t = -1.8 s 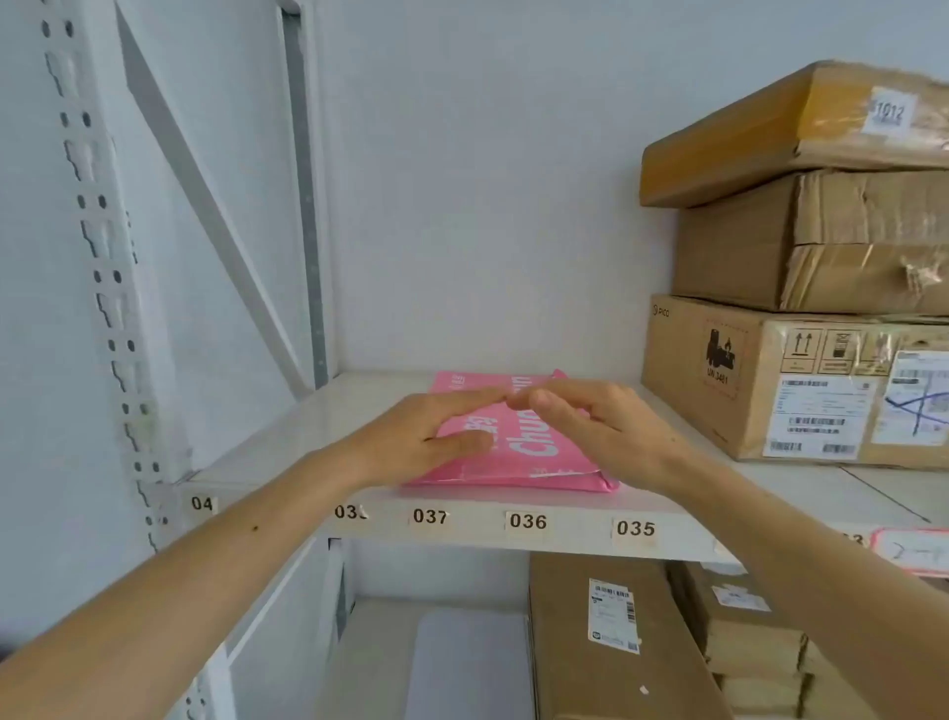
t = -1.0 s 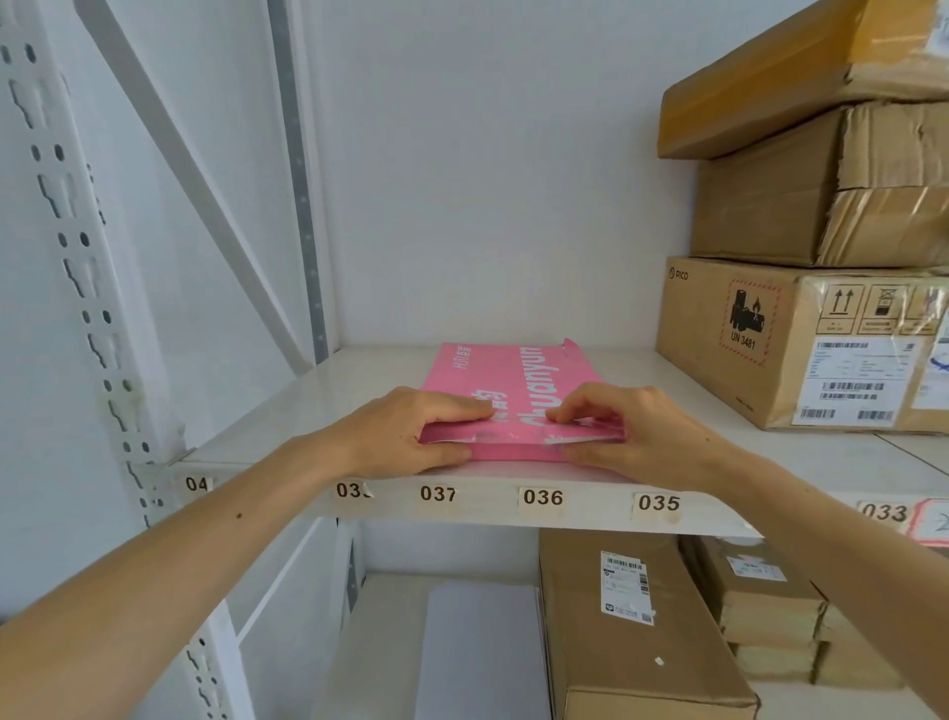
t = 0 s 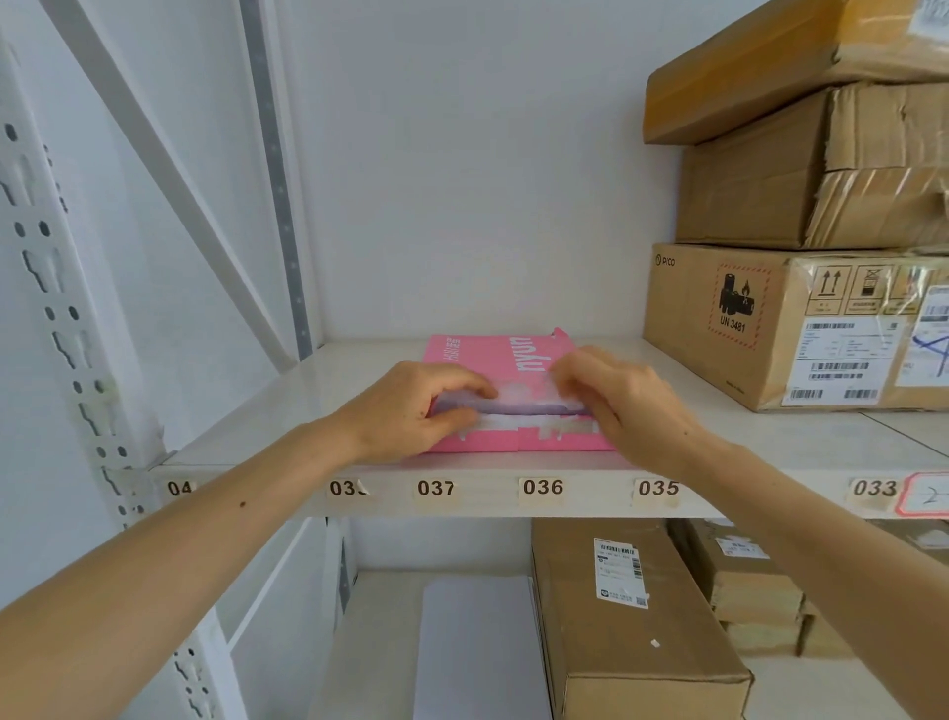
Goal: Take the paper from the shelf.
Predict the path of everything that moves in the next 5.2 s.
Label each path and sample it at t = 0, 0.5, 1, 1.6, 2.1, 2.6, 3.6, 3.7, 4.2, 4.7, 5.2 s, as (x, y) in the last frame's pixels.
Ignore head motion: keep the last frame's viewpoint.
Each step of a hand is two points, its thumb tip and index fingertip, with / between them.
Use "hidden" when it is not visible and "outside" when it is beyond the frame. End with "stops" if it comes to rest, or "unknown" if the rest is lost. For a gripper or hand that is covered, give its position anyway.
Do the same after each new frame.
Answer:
stack of white paper sheets: hidden hidden hidden hidden hidden (508, 426) (502, 468) (496, 477) (530, 542) (546, 604) (556, 635)
left hand: (474, 409)/(495, 393) (489, 428)/(496, 399) (496, 452)/(502, 400) (498, 461)/(498, 376) (496, 462)/(499, 378) (497, 461)/(500, 377) (479, 506)/(475, 468) (472, 525)/(459, 455) (407, 492)/(442, 510) (444, 600)/(452, 585) (435, 662)/(444, 629)
right hand: (580, 388)/(563, 390) (557, 419)/(557, 432) (538, 465)/(555, 451) (536, 429)/(538, 412) (537, 420)/(538, 410) (548, 409)/(558, 408) (578, 475)/(582, 482) (585, 494)/(588, 499) (635, 641)/(635, 644) outside/(651, 613) (670, 643)/(665, 635)

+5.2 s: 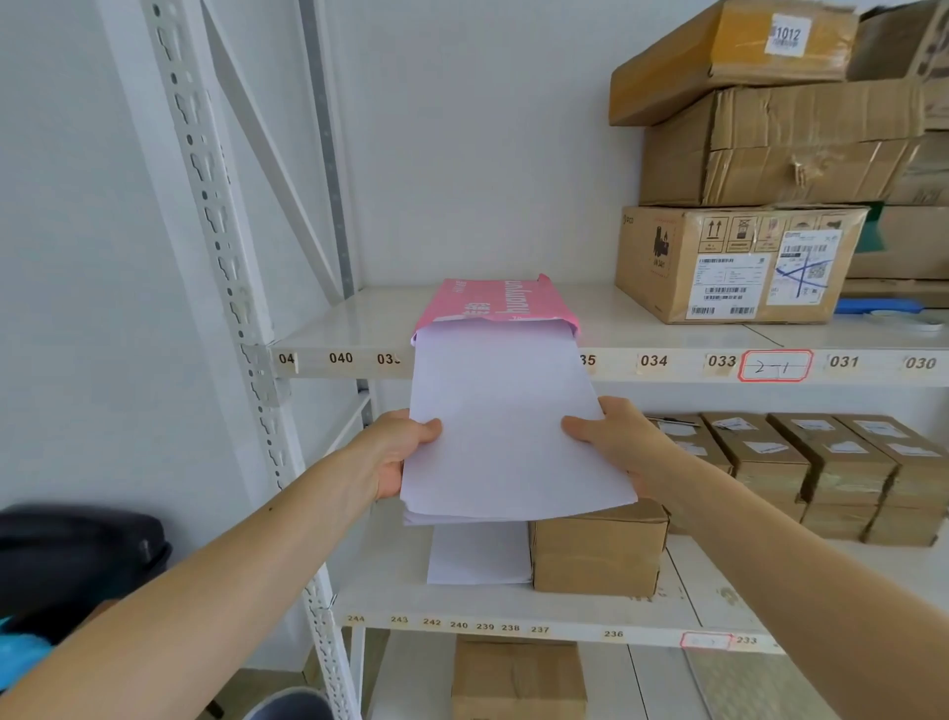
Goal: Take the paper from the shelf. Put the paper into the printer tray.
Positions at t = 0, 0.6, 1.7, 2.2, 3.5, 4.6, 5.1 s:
stack of white paper sheets: (504, 420) (517, 463) (772, 467) outside outside outside outside
left hand: (439, 429)/(444, 424) (449, 489)/(452, 474) (687, 481)/(690, 456) (936, 524)/outside outside outside outside
right hand: (563, 419)/(564, 421) (583, 464)/(589, 446) (872, 526)/(891, 516) outside outside outside outside

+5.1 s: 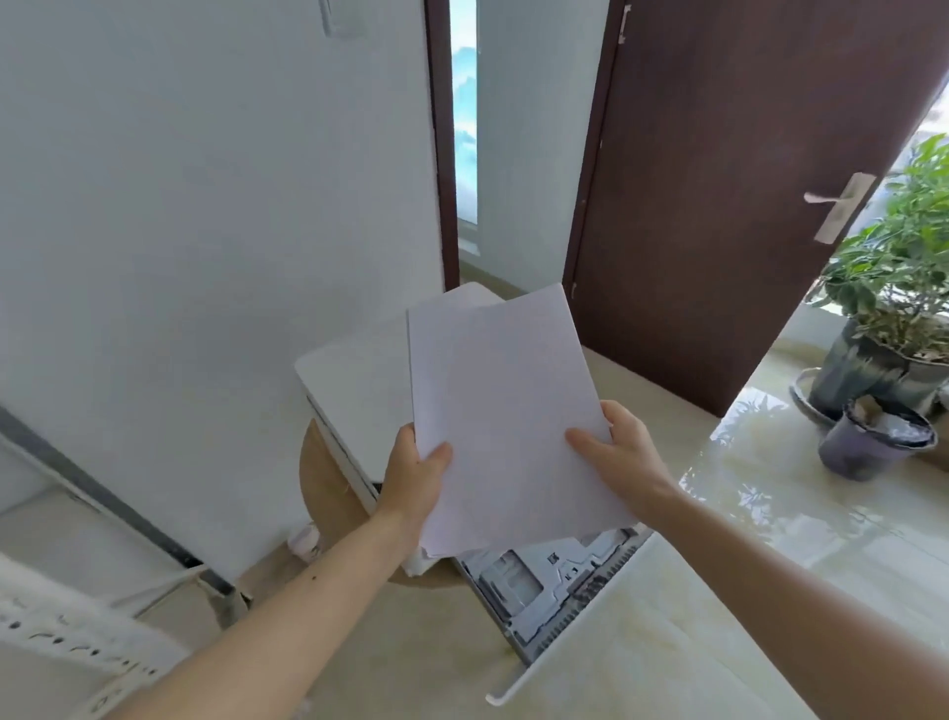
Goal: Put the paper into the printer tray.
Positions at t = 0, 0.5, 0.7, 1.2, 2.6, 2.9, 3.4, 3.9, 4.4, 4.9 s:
stack of white paper sheets: (510, 420) (507, 401) (513, 409) (542, 464) (578, 574) (563, 561) (548, 540) (540, 533) (540, 535) (533, 541)
left hand: (447, 441)/(443, 427) (468, 425)/(459, 412) (477, 437)/(468, 428) (533, 509)/(521, 511) (567, 610)/(550, 617) (551, 595)/(541, 598) (535, 609)/(529, 598) (540, 586)/(515, 579) (552, 615)/(534, 604) (543, 624)/(530, 613)
right hand: (571, 431)/(573, 413) (569, 394)/(570, 382) (573, 399)/(574, 387) (611, 450)/(599, 438) (634, 551)/(626, 542) (614, 538)/(611, 534) (588, 511)/(587, 514) (605, 524)/(601, 522) (601, 527)/(605, 505) (610, 557)/(598, 531)

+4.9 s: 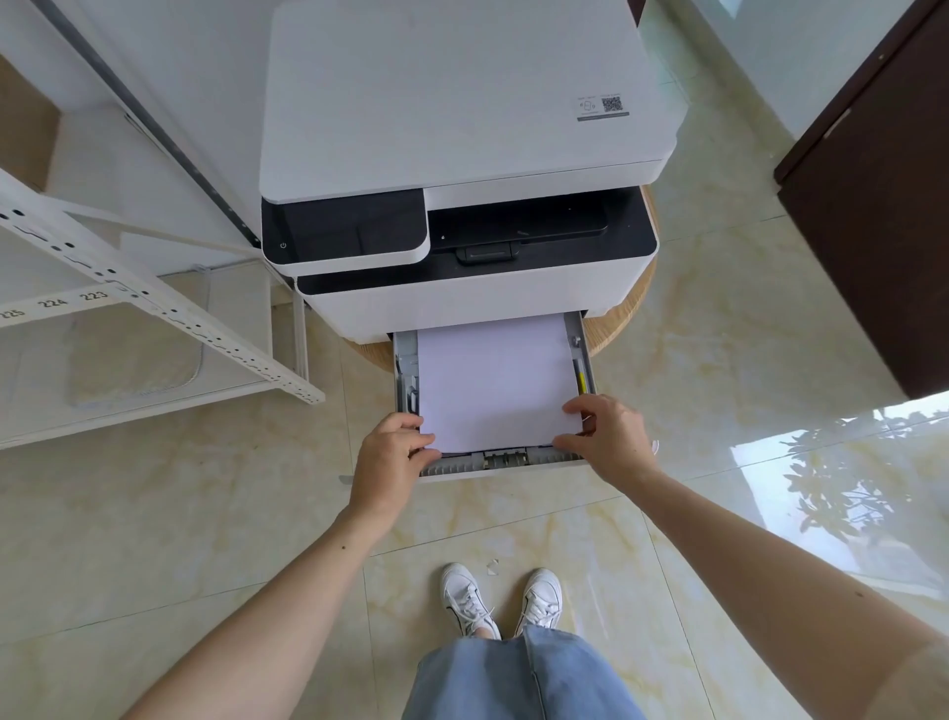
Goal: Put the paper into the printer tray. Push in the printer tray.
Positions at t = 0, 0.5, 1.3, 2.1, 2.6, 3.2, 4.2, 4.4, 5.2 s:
left hand: (434, 456)/(430, 439) (441, 446)/(433, 452) (484, 491)/(471, 454) (449, 430)/(435, 413) (418, 407)/(406, 401) (416, 410)/(408, 398) (419, 407)/(408, 395) (419, 407)/(408, 395) (430, 436)/(411, 427)
right hand: (556, 446)/(566, 414) (557, 436)/(569, 420) (517, 474)/(514, 458) (527, 431)/(548, 397) (576, 398)/(582, 394) (581, 400)/(586, 413) (579, 397)/(572, 397) (581, 397)/(572, 400) (552, 435)/(585, 393)

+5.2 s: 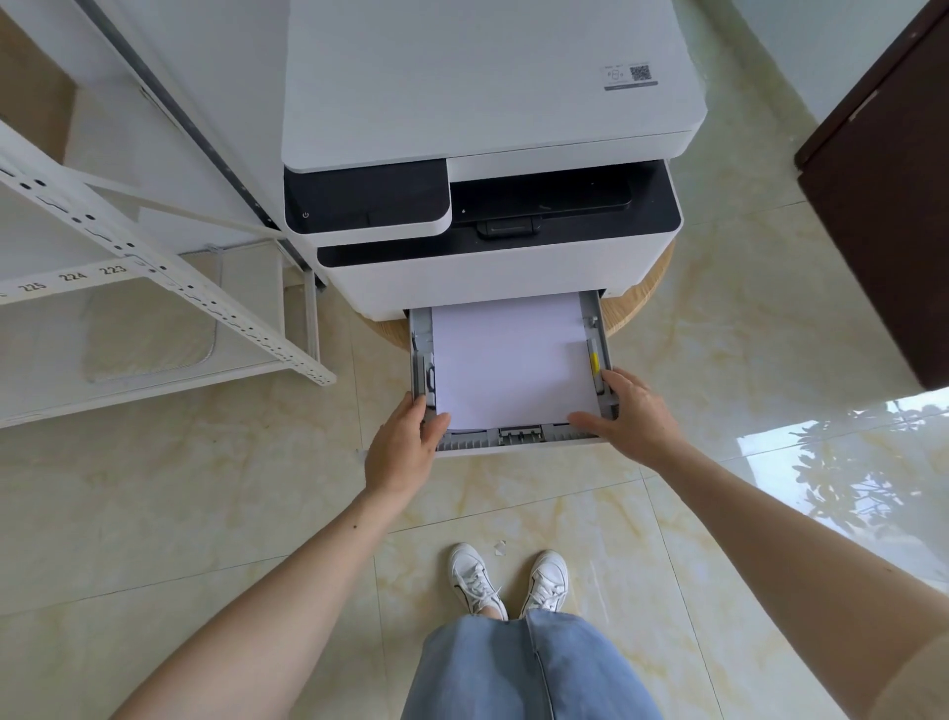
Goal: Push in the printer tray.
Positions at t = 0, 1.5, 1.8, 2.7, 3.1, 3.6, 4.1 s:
stack of white paper sheets: (513, 361) (508, 324) (507, 317) (506, 305) (505, 306) hidden hidden
gray printer paper tray: (513, 374) (508, 338) (507, 327) (507, 314) (507, 314) hidden hidden
left hand: (446, 412)/(426, 404) (452, 381)/(411, 335) (450, 362)/(411, 335) (437, 333)/(348, 295) (427, 331)/(365, 296) (425, 308)/(356, 296) (425, 308)/(357, 292)
right hand: (568, 413)/(601, 372) (565, 380)/(585, 335) (563, 355)/(594, 312) (569, 325)/(638, 276) (574, 322)/(631, 269) (571, 295)/(640, 257) (571, 295)/(640, 256)

